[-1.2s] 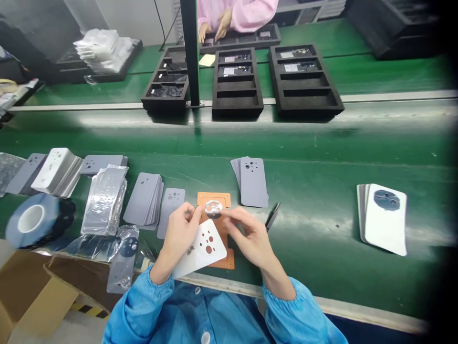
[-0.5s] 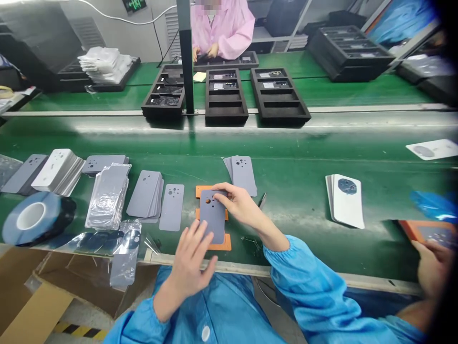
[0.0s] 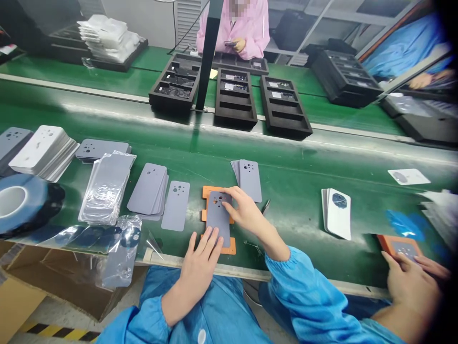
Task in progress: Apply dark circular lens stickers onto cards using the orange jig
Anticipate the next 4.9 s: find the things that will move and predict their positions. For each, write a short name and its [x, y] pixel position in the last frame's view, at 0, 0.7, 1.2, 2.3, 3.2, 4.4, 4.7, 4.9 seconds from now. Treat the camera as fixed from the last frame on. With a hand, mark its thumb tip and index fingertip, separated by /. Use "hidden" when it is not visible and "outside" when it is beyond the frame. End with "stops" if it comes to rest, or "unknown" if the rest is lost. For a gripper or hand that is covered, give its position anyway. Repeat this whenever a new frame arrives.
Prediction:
white and gray phone back card: [218, 219] [214, 209] [216, 216] [213, 143] [182, 147] stops
dark circular lens sticker: hidden hidden hidden [213, 133] [183, 135] stops
dark circular lens sticker: hidden hidden hidden hidden hidden [124, 240] [118, 247] [116, 247]
gray card in clear plastic sleeve: [122, 251] [122, 251] [122, 251] [122, 251] [132, 251] [134, 248] [131, 250] [129, 250]
left hand: [208, 254]/[222, 239] [218, 258]/[222, 239] [213, 239]/[219, 232] [104, 254]/[105, 257] [125, 254]/[131, 247] [126, 246]/[120, 238] [121, 248]/[118, 244] [121, 250]/[117, 242]
right hand: [226, 200]/[218, 191] [202, 212]/[209, 193] [222, 219]/[226, 205] [218, 142]/[221, 141] [177, 201]/[176, 198] [142, 247]/[134, 233] [140, 250]/[132, 250] [137, 249]/[132, 251]

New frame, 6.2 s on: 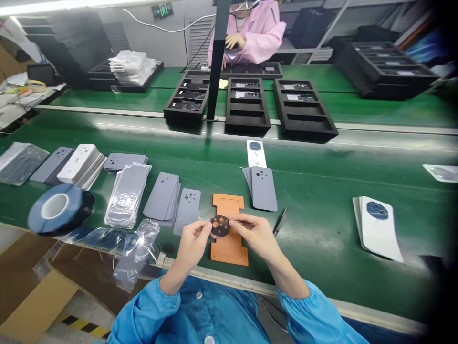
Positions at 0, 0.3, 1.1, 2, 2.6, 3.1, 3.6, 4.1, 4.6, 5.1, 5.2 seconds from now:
white and gray phone back card: [264, 188] [264, 188] [264, 188] [264, 188] [264, 188] [264, 188] [264, 188] [263, 189] [231, 211] [230, 223] [231, 226]
dark circular lens sticker: [220, 226] [230, 213] [229, 210] [229, 209] [230, 209] [230, 209] [229, 210] [229, 210] hidden hidden hidden
left hand: [212, 222]/[215, 232] [215, 213]/[215, 211] [218, 210]/[217, 208] [219, 212]/[217, 209] [220, 212]/[217, 210] [221, 211]/[217, 210] [221, 212]/[217, 210] [215, 214]/[216, 211] [234, 220]/[239, 219] [235, 236]/[237, 227] [233, 237]/[234, 228]
right hand: [229, 222]/[226, 220] [238, 209]/[234, 208] [237, 205]/[233, 205] [238, 205]/[231, 204] [239, 206]/[239, 205] [238, 207]/[237, 205] [237, 208]/[238, 206] [268, 212]/[260, 197] [249, 232]/[238, 229] [240, 216]/[249, 186] [240, 217]/[245, 188]

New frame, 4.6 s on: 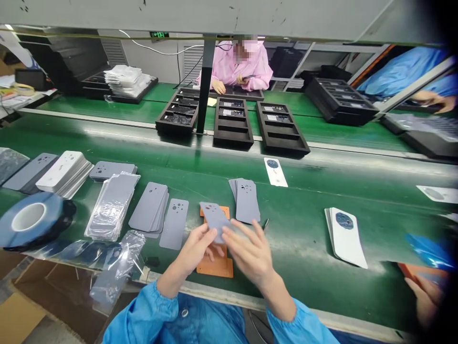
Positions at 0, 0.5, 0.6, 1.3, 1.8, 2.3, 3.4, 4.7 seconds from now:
white and gray phone back card: [216, 222] [216, 234] [217, 236] [215, 237] [214, 232] [214, 237] [211, 164] [230, 165]
dark circular lens sticker: hidden hidden hidden hidden hidden hidden [213, 155] [230, 157]
left hand: [218, 230]/[223, 229] [219, 247]/[222, 238] [217, 248]/[219, 238] [197, 272]/[216, 257] [195, 274]/[215, 259] [206, 268]/[211, 253] [116, 259]/[118, 248] [105, 266]/[104, 258]
right hand: [232, 242]/[222, 239] [224, 226]/[232, 197] [224, 227]/[229, 199] [221, 230]/[215, 213] [197, 236]/[205, 213] [216, 242]/[222, 223] [211, 169]/[213, 165] [123, 253]/[127, 232]

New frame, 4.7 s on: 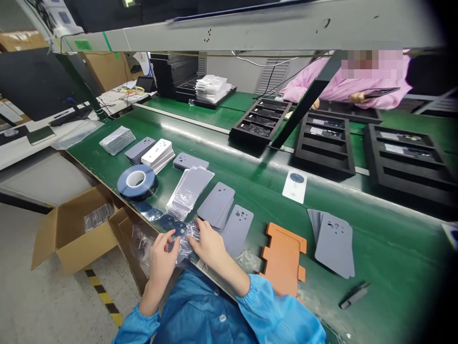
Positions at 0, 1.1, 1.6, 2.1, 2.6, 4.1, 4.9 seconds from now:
dark circular lens sticker: [180, 230] [165, 224] [238, 251] [288, 247] stops
left hand: [177, 238]/[175, 231] [161, 223]/[163, 228] [234, 243]/[233, 249] [275, 242]/[276, 237] [279, 242]/[276, 238] stops
right hand: [191, 235]/[195, 218] [195, 234]/[185, 227] [246, 249]/[240, 246] [301, 248]/[292, 243] [303, 250]/[293, 243] [304, 254]/[302, 253] [306, 253]/[303, 252]

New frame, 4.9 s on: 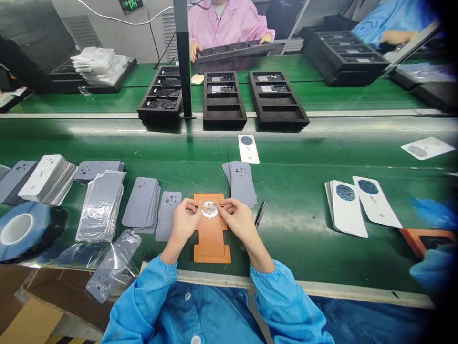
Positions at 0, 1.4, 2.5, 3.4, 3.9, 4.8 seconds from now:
white and gray phone back card: [243, 184] [211, 214] [208, 227] [203, 228] [172, 234] [195, 151]
dark circular lens sticker: [209, 209] hidden hidden hidden [143, 224] [189, 144]
left hand: [201, 210]/[197, 207] [209, 231]/[208, 223] [194, 263]/[211, 248] [204, 253]/[207, 234] [181, 233]/[176, 215] [88, 281]/[93, 272]
right hand: [218, 207]/[219, 206] [224, 217]/[228, 193] [209, 223]/[204, 205] [209, 228]/[213, 211] [199, 236]/[198, 218] [211, 153]/[214, 152]

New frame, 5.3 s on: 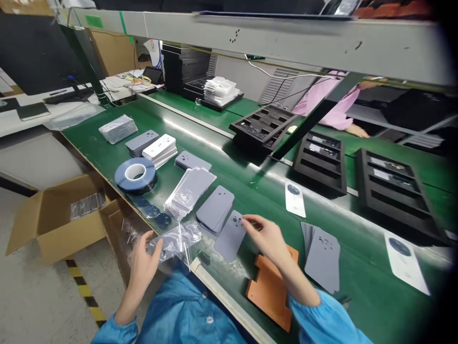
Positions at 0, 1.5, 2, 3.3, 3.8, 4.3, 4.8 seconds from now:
dark circular lens sticker: [163, 221] [179, 233] [198, 234] [276, 256] stops
gray card in clear plastic sleeve: [174, 243] [182, 241] [192, 246] stops
left hand: [160, 240]/[153, 232] [177, 237]/[179, 239] [195, 235]/[193, 246] [274, 249]/[270, 246] stops
right hand: [244, 221]/[242, 220] [191, 236]/[189, 233] [220, 236]/[212, 231] [298, 259]/[287, 252] [298, 258]/[287, 252] [296, 258]/[289, 253] [300, 260]/[295, 257]

